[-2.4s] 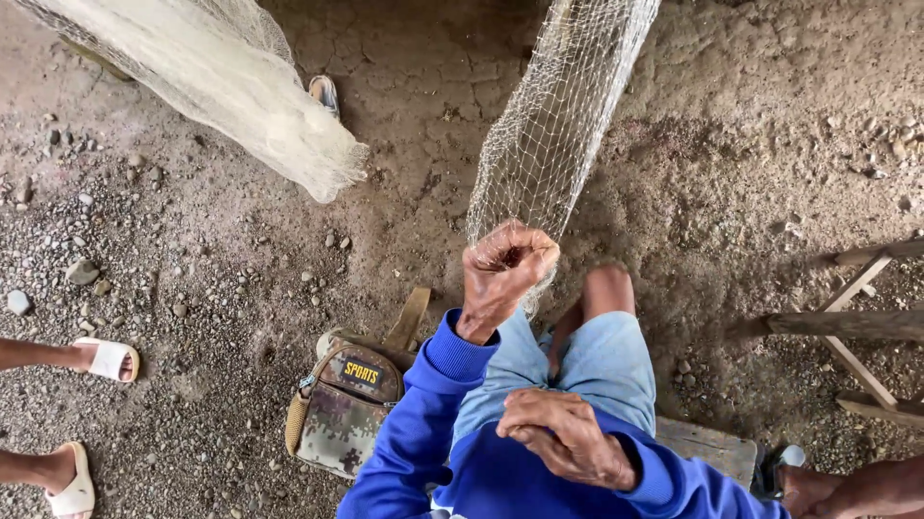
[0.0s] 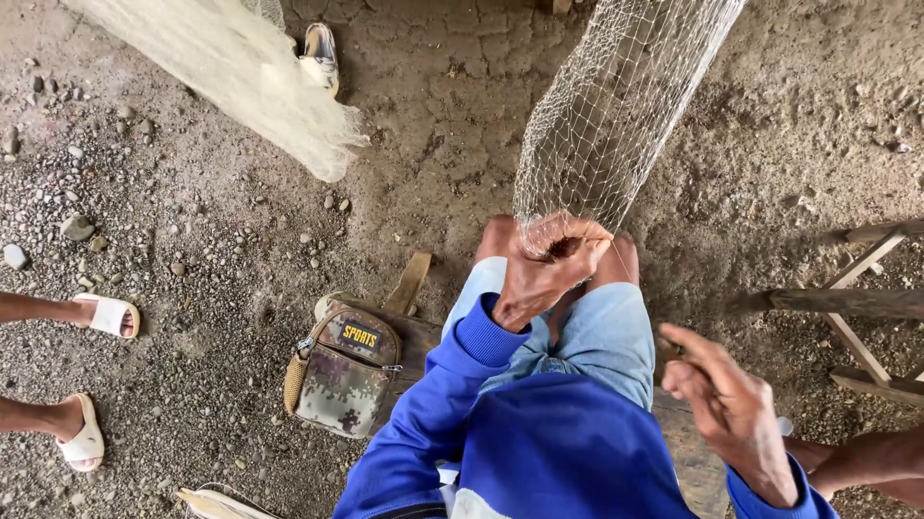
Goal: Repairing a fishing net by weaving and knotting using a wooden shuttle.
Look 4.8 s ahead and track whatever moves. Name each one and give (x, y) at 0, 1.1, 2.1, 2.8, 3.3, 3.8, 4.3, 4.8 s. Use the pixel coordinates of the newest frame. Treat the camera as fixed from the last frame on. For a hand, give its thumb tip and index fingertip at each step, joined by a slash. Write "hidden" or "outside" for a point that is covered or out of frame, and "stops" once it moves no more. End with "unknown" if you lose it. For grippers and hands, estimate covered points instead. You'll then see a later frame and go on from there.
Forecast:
white open-mesh fishing net: (614, 123) (574, 103) (591, 92) (579, 108) (595, 99) (566, 75) (566, 63) (596, 17)
wooden netting shuttle: hidden (748, 208) (641, 319) (853, 284) (630, 229) (634, 219) (662, 181) (687, 141)
left hand: (590, 247)/(593, 243) (570, 217)/(566, 221) (586, 211)/(582, 210) (570, 215)/(579, 205) (595, 233)/(597, 205) (539, 149)/(558, 143) (551, 148)/(568, 144) (606, 86)/(629, 107)
right hand: (680, 375)/(673, 334) (708, 175)/(711, 158) (706, 392)/(687, 368) outside/(917, 329) (612, 224)/(599, 205) (581, 227)/(592, 223) (628, 181)/(617, 171) (672, 113)/(643, 116)

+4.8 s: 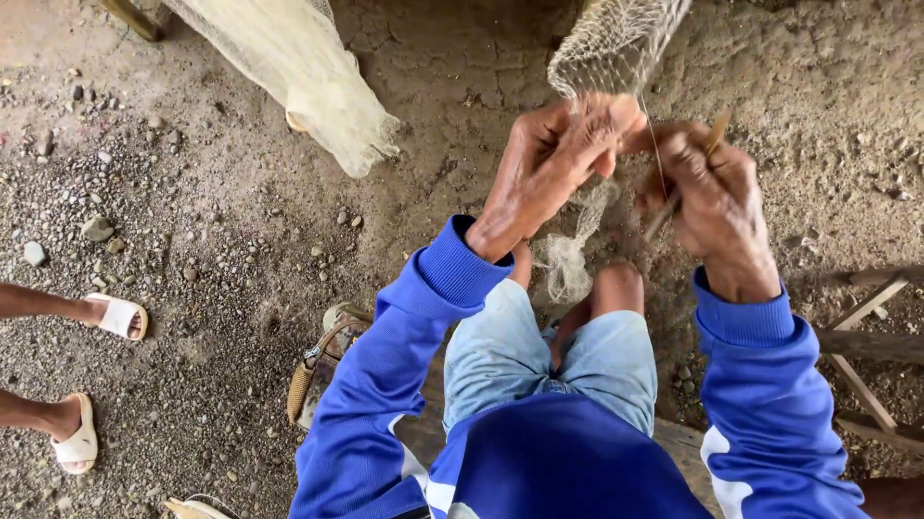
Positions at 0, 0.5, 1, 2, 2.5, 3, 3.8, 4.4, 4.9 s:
white open-mesh fishing net: (609, 65) (632, 58) (616, 68) (639, 135) (707, 150) (664, 155) (567, 84) (582, 105) (586, 139)
wooden netting shuttle: (689, 176) hidden hidden (650, 80) (642, 122) hidden hidden hidden (555, 109)
left hand: (617, 124)/(637, 143) (655, 111)/(661, 124) (627, 135)/(636, 137) (679, 19)/(679, 52) (664, 25)/(658, 88) (664, 18)/(661, 70) (560, 133)/(580, 134) (539, 160)/(552, 176) (512, 241)/(505, 249)
right hand: (675, 151)/(649, 152) (686, 178)/(661, 156) (623, 180)/(613, 190) (599, 231)/(576, 236) (782, 129)/(820, 100) (627, 268)/(599, 253) (590, 284)/(586, 250) (606, 183)/(605, 180) (638, 195)/(631, 197)

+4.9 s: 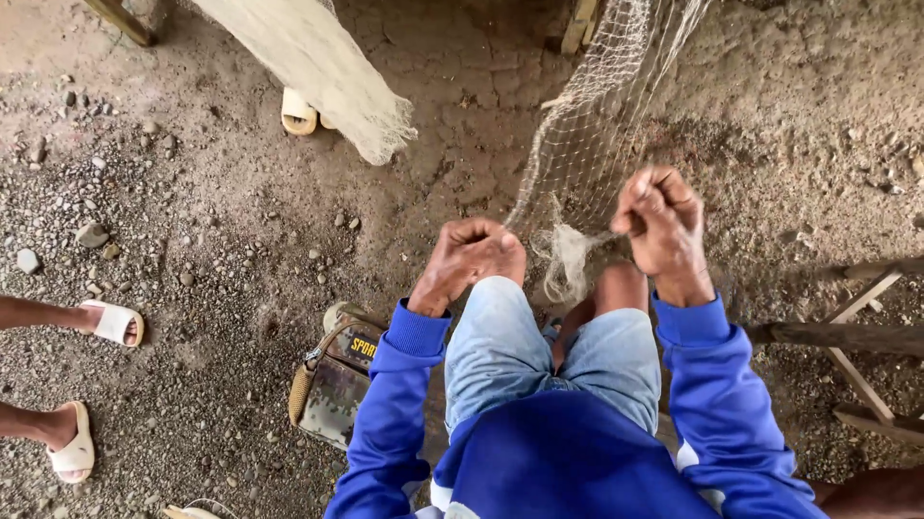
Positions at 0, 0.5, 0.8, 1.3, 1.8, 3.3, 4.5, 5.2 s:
white open-mesh fishing net: (592, 130) (588, 154) (596, 157) (598, 148) (583, 152) (606, 165) (559, 173) (570, 180)
wooden netting shuttle: (560, 99) (604, 275) (578, 188) (575, 153) (571, 112) (583, 203) (599, 116) (603, 143)
left hand: (519, 233)/(512, 241) (446, 233)/(460, 241) (518, 318)/(524, 296) (497, 184)/(525, 187) (500, 215)/(505, 231) (482, 252)/(489, 267) (504, 238)/(526, 249) (481, 243)/(486, 261)
right hand: (645, 185)/(637, 188) (635, 250)/(634, 255) (660, 231)/(652, 235) (613, 222)/(594, 210) (629, 213)/(621, 215) (696, 209)/(674, 223) (566, 261)/(561, 259) (626, 264)/(626, 275)

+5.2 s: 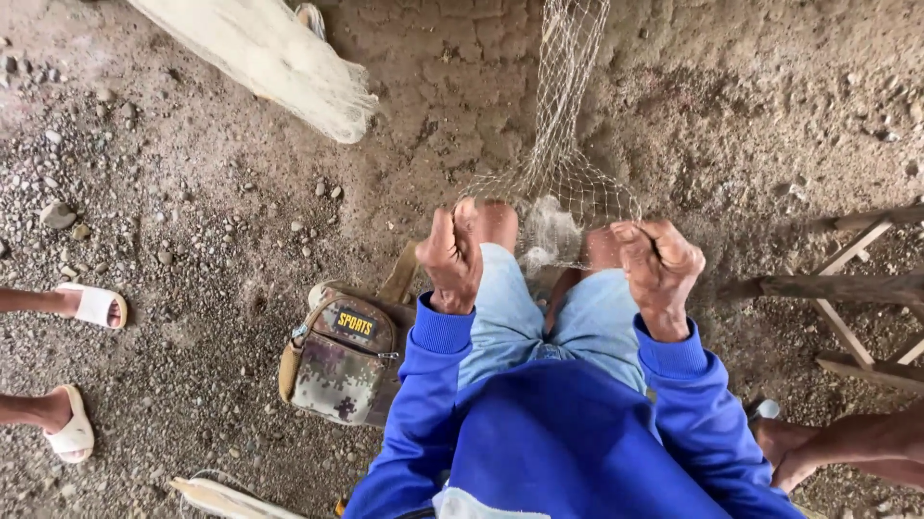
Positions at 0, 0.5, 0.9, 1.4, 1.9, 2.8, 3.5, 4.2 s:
white open-mesh fishing net: (559, 137) (644, 117) (658, 105) (665, 31) (561, 35) (510, 27) (505, 47) (543, 42)
wooden netting shuttle: (594, 93) (597, 113) (635, 62) (625, 141) (602, 190) (579, 243) (658, 225) (797, 193)
left hand: (464, 211)/(470, 230) (516, 219)/(527, 245) (604, 178)/(698, 245) (649, 56)/(658, 66) (535, 68)/(552, 93) (486, 70)/(508, 100) (488, 142)/(495, 148) (509, 138)/(523, 150)
right hand: (620, 227)/(619, 239) (574, 311)/(569, 297) (565, 347)/(567, 318) (596, 357)/(596, 332) (594, 314)/(590, 296) (588, 275)/(565, 262) (519, 221)/(511, 215) (818, 172)/(810, 166)

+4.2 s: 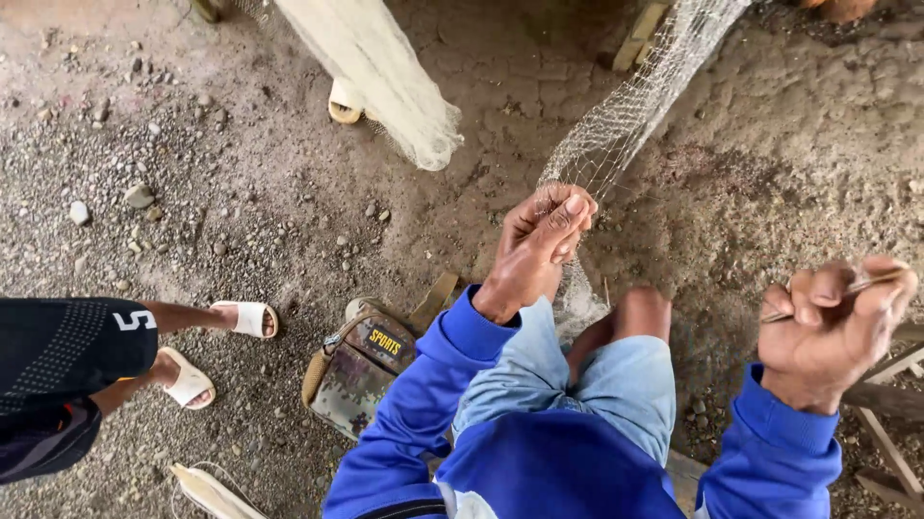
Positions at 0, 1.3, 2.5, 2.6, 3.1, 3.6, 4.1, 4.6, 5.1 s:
white open-mesh fishing net: (621, 130) (682, 141) (699, 134) (704, 134) (720, 147) (722, 154) (716, 139) (711, 141) (725, 139)
wooden netting shuttle: (840, 293) (643, 280) (661, 371) (663, 381) (677, 270) (676, 272) (715, 275) (760, 279) (734, 256)
left hand: (578, 202)/(588, 214) (630, 232)/(641, 231) (672, 273)/(666, 240) (673, 280)/(667, 248) (667, 258)/(672, 247) (678, 252)/(682, 244) (681, 273)/(673, 246) (654, 265)/(665, 245) (670, 245)/(669, 232)
right hand: (862, 276)/(855, 270) (642, 281)/(647, 276) (732, 383)/(719, 362) (690, 378)/(676, 359) (677, 285)/(679, 277) (688, 282)/(690, 268) (750, 333)/(733, 318) (732, 271)/(730, 262) (709, 232)/(694, 231)

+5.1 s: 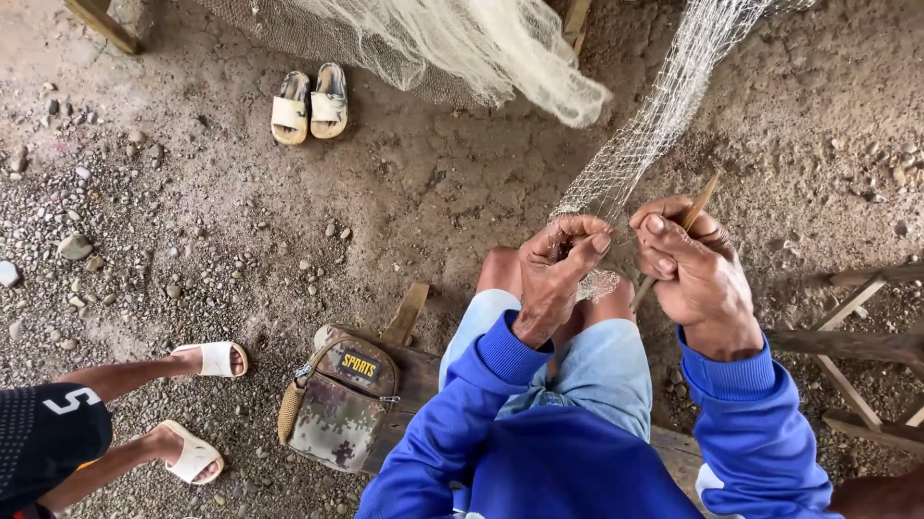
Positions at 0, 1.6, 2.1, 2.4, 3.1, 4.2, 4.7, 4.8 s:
white open-mesh fishing net: (650, 130) (616, 118) (666, 134) (662, 142) (643, 141) stops
wooden netting shuttle: (676, 241) (897, 256) (803, 439) (732, 372) (622, 269) (761, 408) (716, 279) (675, 270)
left hand: (614, 239)/(612, 225) (574, 222)/(584, 221) (609, 264)/(600, 271) (632, 286)/(614, 280) (598, 249)/(607, 265) (601, 254)/(602, 240) (612, 256)/(615, 244) (612, 255)/(614, 241)
right hand: (649, 221)/(636, 220) outside/(915, 197) (840, 446)/(836, 461) (574, 434)/(549, 417) (626, 280)/(629, 278) (766, 455)/(757, 408) (707, 291)/(693, 276) (662, 250)/(644, 239)

